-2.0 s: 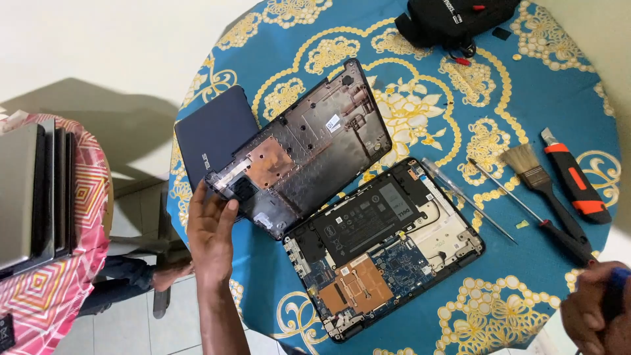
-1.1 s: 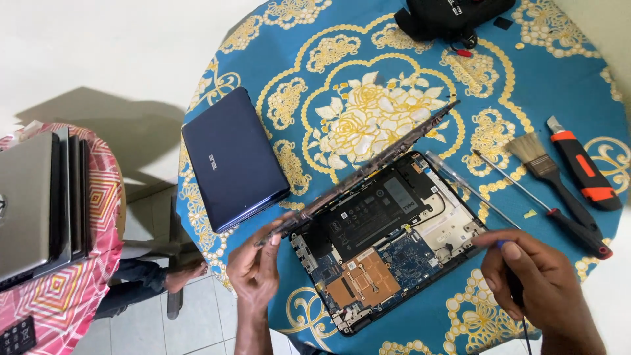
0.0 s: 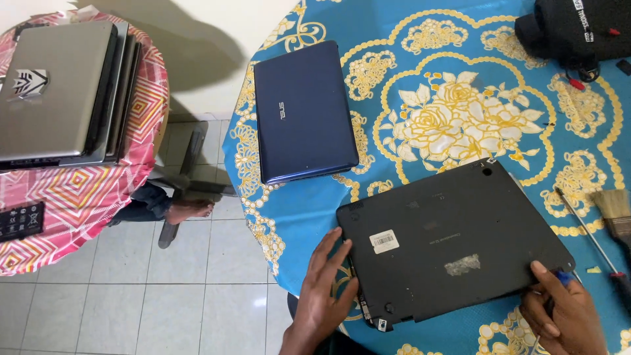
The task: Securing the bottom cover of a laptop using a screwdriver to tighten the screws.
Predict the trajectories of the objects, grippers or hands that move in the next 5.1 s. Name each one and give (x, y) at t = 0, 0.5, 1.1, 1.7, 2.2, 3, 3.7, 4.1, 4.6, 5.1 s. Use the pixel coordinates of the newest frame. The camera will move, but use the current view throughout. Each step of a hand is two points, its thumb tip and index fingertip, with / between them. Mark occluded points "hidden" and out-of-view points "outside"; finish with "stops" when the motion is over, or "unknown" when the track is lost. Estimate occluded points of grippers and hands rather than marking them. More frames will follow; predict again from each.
black laptop bottom cover: (452, 242) (444, 242) (439, 243) (440, 242) (429, 237) (399, 255) (393, 270) (400, 272) (412, 291) (392, 308)
black laptop body: (452, 248) (446, 247) (440, 247) (441, 246) (436, 244) (406, 256) (397, 270) (404, 273) (415, 291) (388, 309)
long screwdriver with blue-capped handle: (552, 301) (555, 330) (577, 312) (577, 299) (455, 256) (375, 213) (353, 208) (356, 217) (363, 246) (377, 258)
left hand: (355, 278)/(349, 242) (364, 276)/(348, 240) (357, 255)/(339, 219) (355, 234)/(342, 208) (344, 220)/(336, 206) (318, 224)/(325, 221) (319, 235)/(333, 233) (322, 240)/(335, 234) (332, 262)/(342, 256) (340, 298)/(353, 289)
right hand: (533, 263)/(545, 309) (531, 282)/(524, 317) (533, 270)/(547, 248) (534, 271)/(549, 247) (433, 258)/(418, 214) (349, 241)/(358, 200) (339, 248)/(354, 216) (353, 263)/(356, 215) (359, 291)/(359, 243) (353, 277)/(353, 270)

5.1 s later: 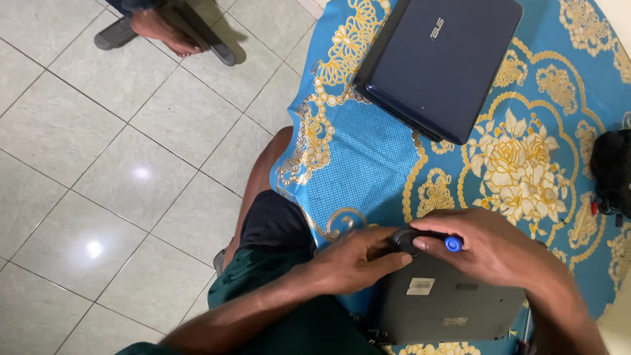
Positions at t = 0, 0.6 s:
black laptop bottom cover: (454, 296) (472, 313)
black laptop body: (454, 296) (472, 311)
long screwdriver with blue-capped handle: (454, 244) (483, 286)
left hand: (408, 258)/(413, 256) (416, 279)/(424, 268)
right hand: (415, 244)/(403, 235) (429, 276)/(419, 256)

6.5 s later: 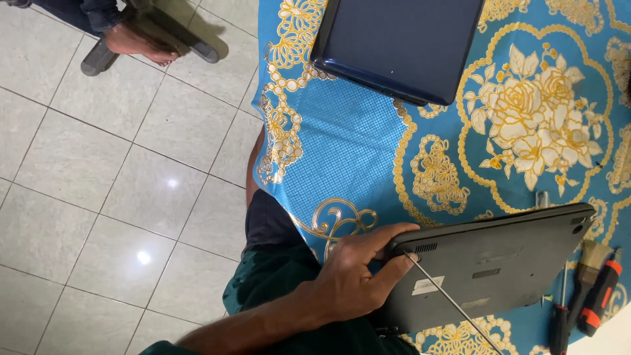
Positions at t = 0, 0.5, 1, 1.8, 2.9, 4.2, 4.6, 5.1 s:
black laptop bottom cover: (483, 274) (486, 275) (475, 265) (450, 253) (420, 295) stops
black laptop body: (483, 270) (486, 271) (475, 263) (450, 253) (420, 295) stops
long screwdriver with blue-capped handle: hidden hidden (485, 312) (553, 280) (510, 298) (505, 298) (532, 312) (564, 328)
left hand: (411, 261)/(416, 225) (412, 267)/(420, 231) (403, 238)/(410, 213) (391, 232)/(379, 207) (496, 294)/(484, 252) (466, 294)/(455, 284) (472, 303)/(473, 302) (461, 292)/(486, 244)

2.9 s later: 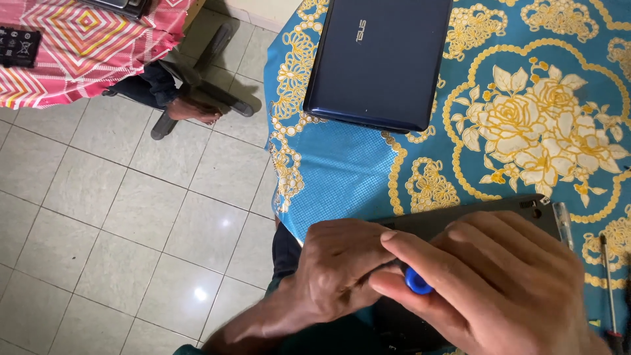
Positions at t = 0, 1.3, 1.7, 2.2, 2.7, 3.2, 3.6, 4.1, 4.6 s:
black laptop bottom cover: (463, 217) (463, 217) (463, 217) (463, 217) (492, 290) (463, 276) (451, 259) stops
black laptop body: (463, 217) (463, 217) (463, 217) (463, 217) (491, 292) (462, 278) (450, 260) stops
long screwdriver with blue-capped handle: (414, 279) (413, 280) (443, 293) (481, 310) outside (597, 345) (558, 340) outside outside
left hand: (400, 275)/(411, 247) (400, 285)/(397, 279) (405, 292)/(414, 294) (415, 290)/(433, 245) (371, 265)/(370, 233) (363, 282)/(347, 224) (351, 228)/(340, 187) (353, 216)/(347, 177) (376, 222)/(369, 182)
right hand: (375, 272)/(389, 232) (394, 281)/(438, 287) (432, 318)/(418, 301) (460, 323)/(476, 297) (614, 312)/(608, 294) (574, 313)/(573, 321) (538, 317)/(542, 335) outside outside

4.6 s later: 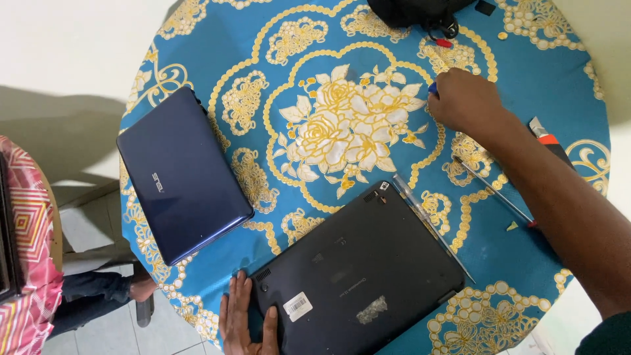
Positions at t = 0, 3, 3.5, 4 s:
long screwdriver with blue-capped handle: (435, 91) hidden (585, 354) hidden
tiny black screw: hidden (450, 317) (440, 292) hidden
left hand: (272, 305)/(246, 277) (461, 330)/(465, 317) (471, 307)/(474, 277) (462, 304)/(463, 274)

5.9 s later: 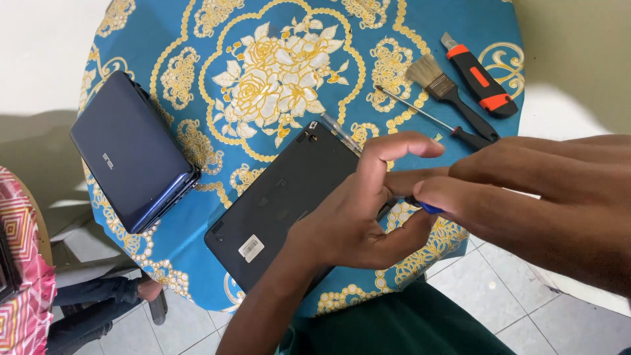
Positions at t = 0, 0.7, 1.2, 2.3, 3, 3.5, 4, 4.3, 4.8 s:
long screwdriver with blue-capped handle: (419, 203) (426, 200) (416, 197) (428, 199) (426, 194) (425, 190) (416, 211) hidden hidden
left hand: (425, 215)/(422, 146) (414, 209)/(428, 186) (434, 218)/(407, 193) (411, 204)/(419, 188) (415, 195)/(412, 185) (410, 193)/(404, 185) (407, 213)/(427, 183) (418, 201)/(422, 186) (413, 204)/(406, 193)
right hand: (479, 191)/(427, 182) (413, 234)/(466, 199) (398, 227)/(442, 193) (417, 241)/(431, 182) (410, 239)/(457, 209) (398, 221)/(478, 205) (405, 231)/(447, 206) (397, 248)/(428, 170) (383, 220)/(439, 184)

